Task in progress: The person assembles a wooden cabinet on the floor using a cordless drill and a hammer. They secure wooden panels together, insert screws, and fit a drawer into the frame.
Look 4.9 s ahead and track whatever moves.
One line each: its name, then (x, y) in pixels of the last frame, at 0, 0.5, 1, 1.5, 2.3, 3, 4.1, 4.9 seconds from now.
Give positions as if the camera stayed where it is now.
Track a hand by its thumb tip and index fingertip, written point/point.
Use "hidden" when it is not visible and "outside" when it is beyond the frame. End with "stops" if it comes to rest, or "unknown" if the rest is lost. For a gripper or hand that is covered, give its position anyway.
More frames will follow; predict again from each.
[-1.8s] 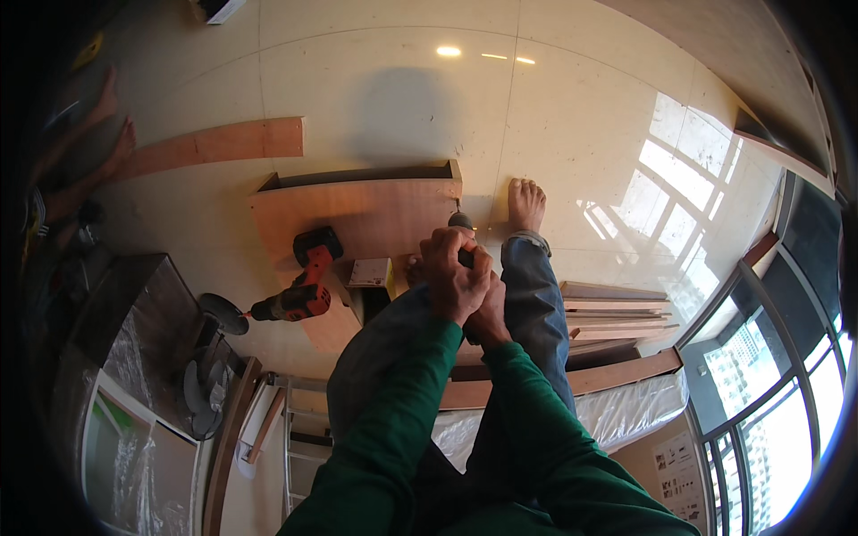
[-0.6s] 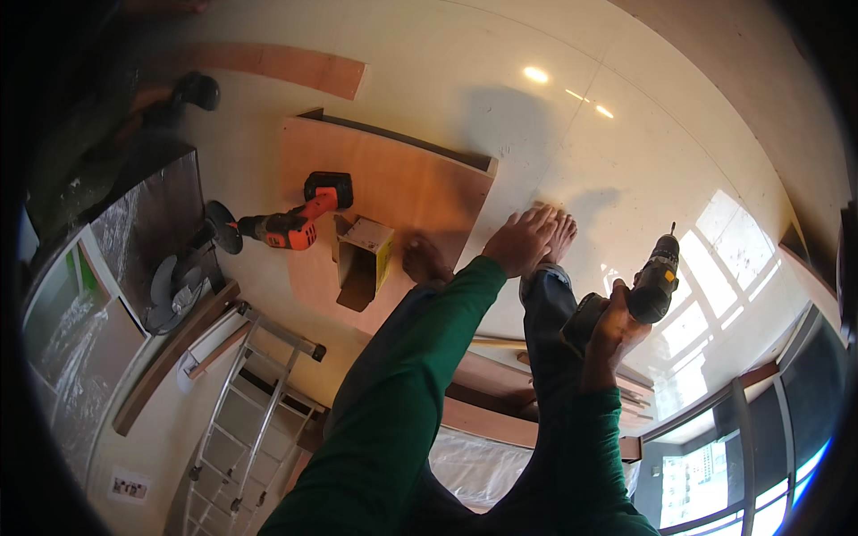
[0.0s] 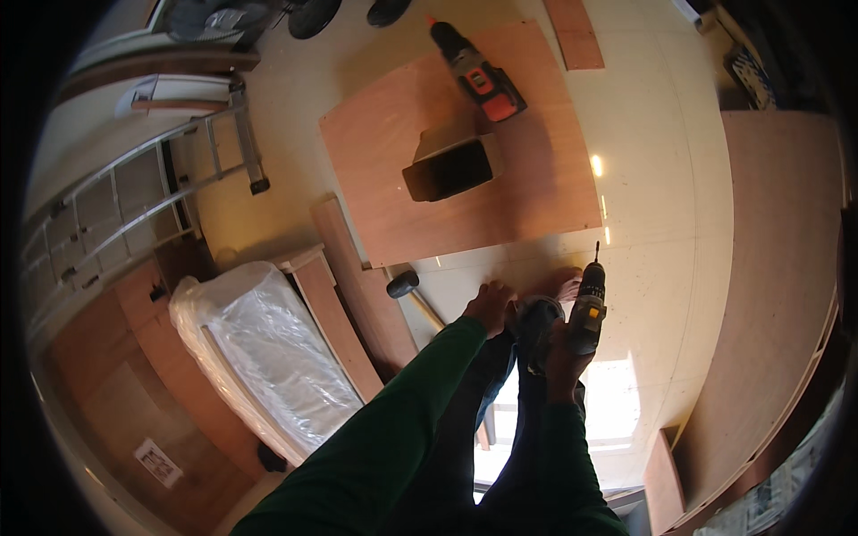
black and yellow cordless drill: (586, 315) (463, 337) (398, 345) (400, 333) stops
orange cordless drill: (479, 78) (479, 78) (479, 78) (479, 78) (492, 55) (455, 282) (461, 284) (460, 257)
left hand: (518, 306)/(511, 297) (469, 330)/(465, 328) (410, 343)/(400, 344) (407, 335)/(397, 333) (382, 341)/(370, 348) (532, 264)/(529, 259) (537, 235)/(547, 238) (545, 321)/(549, 313)
right hand: (561, 320)/(572, 319) (483, 369)/(474, 321) (583, 196)/(614, 156) (545, 135)/(561, 87) (529, 57)/(534, 38) (526, 262)/(529, 247) (513, 264)/(514, 243) (509, 233)/(506, 220)

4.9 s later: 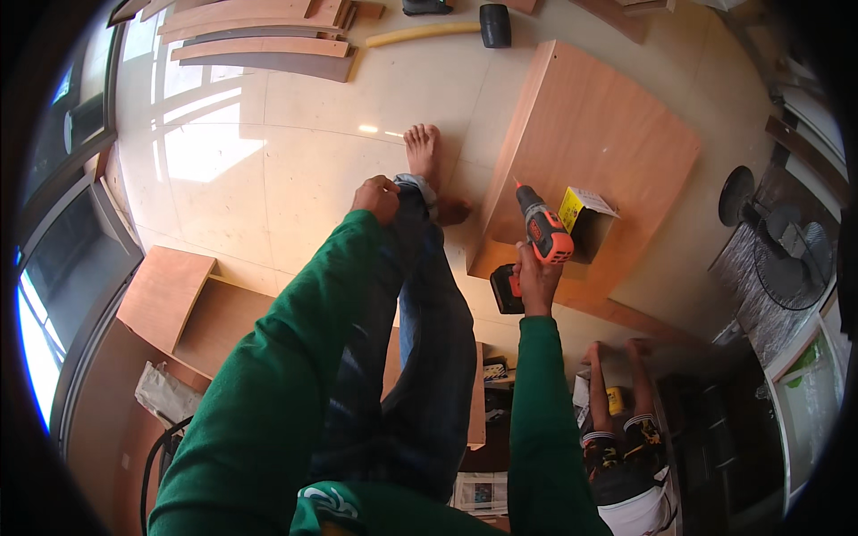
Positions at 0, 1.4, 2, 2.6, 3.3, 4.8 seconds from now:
orange cordless drill: (543, 230) (532, 217) (520, 221) (520, 217) (519, 217) (528, 222)
left hand: (397, 198)/(401, 198) (554, 250)/(504, 223) (537, 254)/(503, 227) (532, 253)/(501, 221) (540, 248)/(502, 217) (515, 146)/(507, 138)
right hand: (522, 246)/(529, 242) (512, 246)/(501, 246) (509, 255)/(487, 250) (499, 250)/(488, 250) (504, 253)/(489, 254) (494, 245)/(505, 244)

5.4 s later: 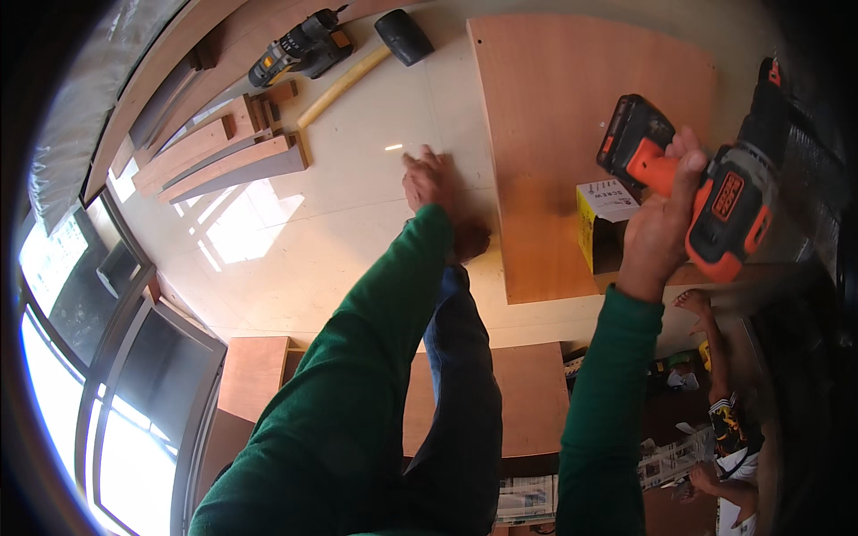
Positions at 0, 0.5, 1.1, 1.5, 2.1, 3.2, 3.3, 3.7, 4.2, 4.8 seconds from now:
black and yellow cordless drill: (295, 51) (295, 51) (329, 80) (457, 309) (575, 417) (564, 384) (551, 378) (533, 359) (526, 350) (520, 300)
orange cordless drill: (727, 201) (695, 152) (665, 149) (674, 156) stops
left hand: (444, 151)/(423, 159) (336, 51)/(305, 9) (332, 97)/(322, 79) (499, 310)/(454, 287) (598, 210)/(594, 209) (491, 207)/(491, 193) (480, 207)/(484, 198) (489, 218)/(500, 217) (491, 225)/(498, 234) (497, 202)/(509, 213)
right hand: (702, 155)/(708, 139) (667, 116)/(669, 114) (595, 122)/(621, 123) (402, 348)/(481, 282) (525, 388)/(545, 383) (521, 383)/(536, 371) (510, 378)/(523, 364) (497, 362)/(517, 347) (491, 359)/(508, 345) (487, 320)/(511, 299)

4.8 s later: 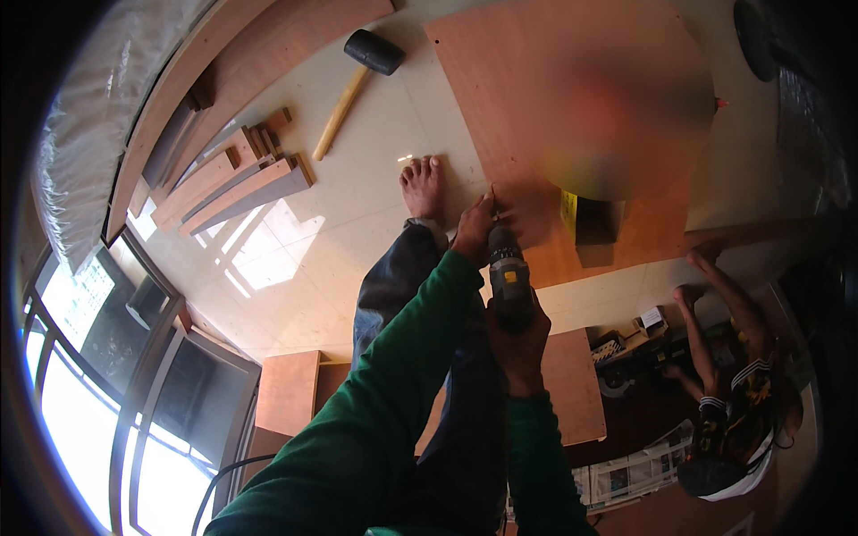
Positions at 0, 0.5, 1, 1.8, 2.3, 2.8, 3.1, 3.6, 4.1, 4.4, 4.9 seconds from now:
black and yellow cordless drill: (509, 279) (514, 274) (517, 269) (514, 271) (512, 266) (522, 253) (526, 252) (522, 242) (520, 236) (520, 234) (569, 315)
left hand: (487, 191)/(502, 201) (497, 188)/(507, 198) (494, 189)/(506, 193) (494, 190)/(505, 196) (481, 183)/(494, 196) (550, 273)/(488, 240) (547, 271)/(493, 239) (546, 259)/(492, 232) (541, 251)/(493, 228) (543, 247)/(495, 228) (499, 195)/(476, 200)
right hand: (485, 305)/(508, 282) (487, 298)/(510, 282) (490, 293)/(512, 277) (489, 292)/(513, 278) (489, 290)/(510, 275) (540, 272)/(537, 269) (536, 276)/(542, 268) (512, 276)/(542, 261) (516, 272)/(540, 260) (517, 265)/(539, 256) (538, 329)/(562, 311)

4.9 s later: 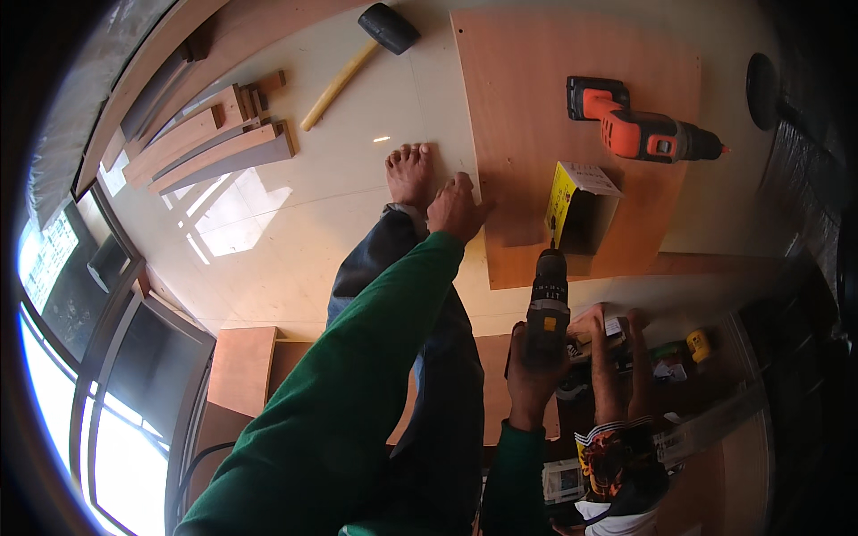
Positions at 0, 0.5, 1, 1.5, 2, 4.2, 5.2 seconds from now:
black and yellow cordless drill: (546, 319) (545, 337) (539, 324) (374, 131) outside outside outside
yellow cardboard screw box: (583, 208) (583, 208) (583, 208) (583, 208) (583, 208) (583, 208) (317, 5)
left hand: (488, 193)/(464, 193) (497, 148)/(463, 149) (436, 194)/(432, 187) (396, 153)/(373, 116) (422, 1)/outside (375, 159)/(370, 151) (373, 242)/(370, 229)
right hand: (514, 330)/(539, 315) (515, 340)/(531, 336) (496, 340)/(515, 325) (373, 244)/(405, 194) (674, 158)/(654, 176) (587, 243)/(584, 259) (367, 0)/(387, 2)

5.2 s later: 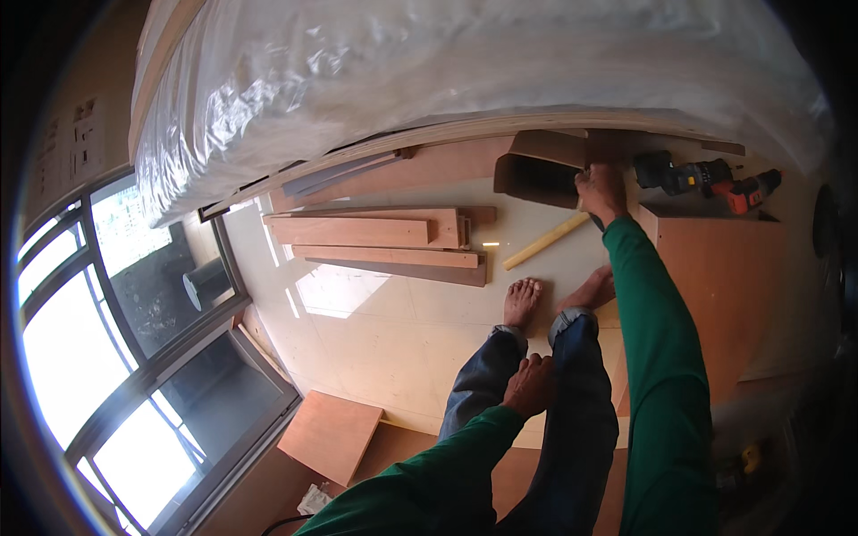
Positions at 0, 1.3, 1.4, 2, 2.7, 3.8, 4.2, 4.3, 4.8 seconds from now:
yellow cardboard screw box: (543, 170) (550, 148) stops
wooden cabinet frame: (711, 295) (711, 295) (711, 295) (711, 295) (692, 314) (667, 331) (653, 320) stops
rubber mallet with wooden handle: (556, 234) (556, 234) (556, 234) (556, 234) (556, 234) (556, 234) (556, 234) (575, 222) (585, 193)
left hand: (555, 381)/(551, 369) (366, 514)/(364, 506) (369, 516)/(369, 506) (653, 259)/(671, 220) (647, 223)/(655, 202) (572, 280)/(573, 257) (537, 311)/(539, 296) (539, 276)/(537, 261) (544, 212)/(544, 192)
right hand: (575, 174)/(587, 178) (468, 488)/(494, 473) (471, 488)/(495, 473) (594, 406)/(578, 411) (632, 395)/(617, 394) (628, 414)/(619, 412) (623, 420)/(614, 397) (623, 419)/(613, 398) (626, 426)/(620, 406)

